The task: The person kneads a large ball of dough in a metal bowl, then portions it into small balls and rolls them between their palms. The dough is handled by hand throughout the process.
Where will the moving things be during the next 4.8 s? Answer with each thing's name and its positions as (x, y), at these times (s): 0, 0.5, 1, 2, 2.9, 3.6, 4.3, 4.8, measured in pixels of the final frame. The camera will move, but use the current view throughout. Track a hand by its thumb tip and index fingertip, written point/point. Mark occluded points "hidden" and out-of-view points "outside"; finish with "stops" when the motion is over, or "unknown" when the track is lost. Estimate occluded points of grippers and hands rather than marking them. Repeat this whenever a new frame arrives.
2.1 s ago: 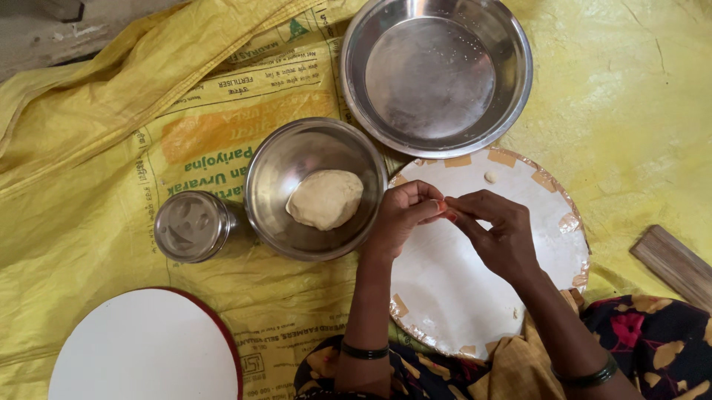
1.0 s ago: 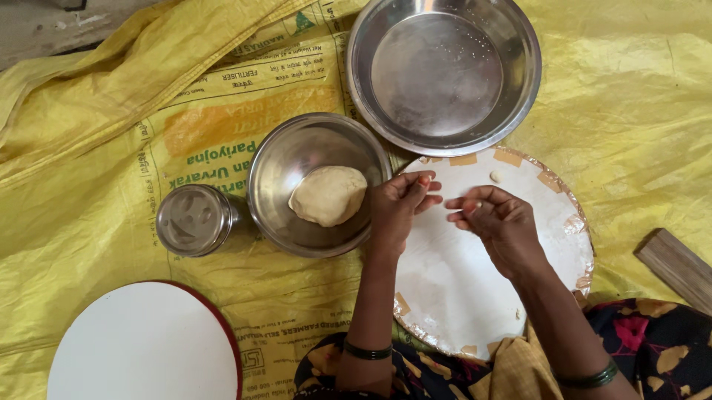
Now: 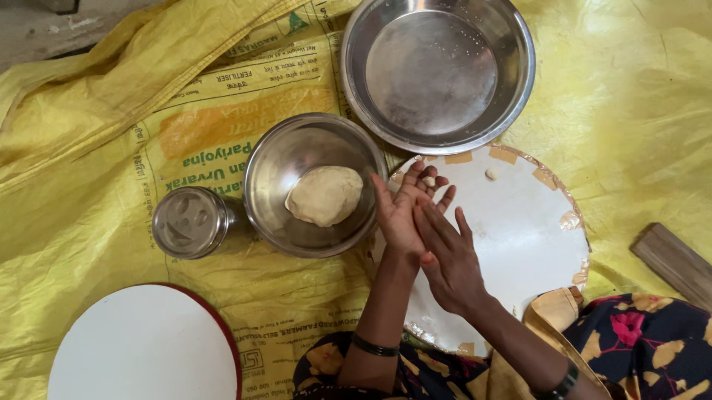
small dough ball: (429, 181) (436, 184) (432, 182) (450, 191) (431, 179) (434, 180) (430, 173) (437, 173)
left hand: (372, 180)/(424, 170) (371, 183)/(426, 164) (369, 184)/(424, 162) (381, 186)/(443, 166) (360, 183)/(424, 156) (365, 181)/(426, 155) (362, 176)/(423, 149) (357, 175)/(429, 144)
right hand: (420, 258)/(416, 214) (422, 265)/(419, 212) (425, 266)/(426, 211) (427, 289)/(418, 224) (429, 277)/(435, 210) (425, 269)/(428, 208) (431, 257)/(427, 209) (447, 248)/(421, 209)

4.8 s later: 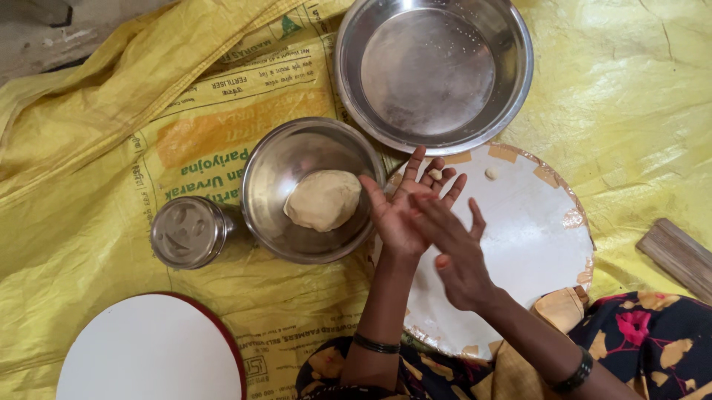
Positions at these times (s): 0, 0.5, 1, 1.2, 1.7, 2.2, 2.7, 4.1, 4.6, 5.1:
small dough ball: hidden (422, 219) (427, 220) (437, 223) (519, 168) (511, 174) stops
left hand: (355, 179)/(426, 145) (355, 178)/(426, 146) (374, 176)/(424, 154) (386, 174)/(424, 158) (435, 179)/(447, 174) (403, 170)/(440, 159) (362, 174)/(416, 138) (381, 179)/(426, 146) (370, 177)/(420, 143) (358, 181)/(415, 142)
right hand: (445, 252)/(419, 212) (452, 252)/(420, 217) (426, 230)/(426, 207) (431, 228)/(437, 218) (517, 176)/(517, 166) (448, 199)/(442, 178) (416, 265)/(408, 217) (413, 258)/(421, 197) (410, 279)/(417, 212) (417, 261)/(422, 200)

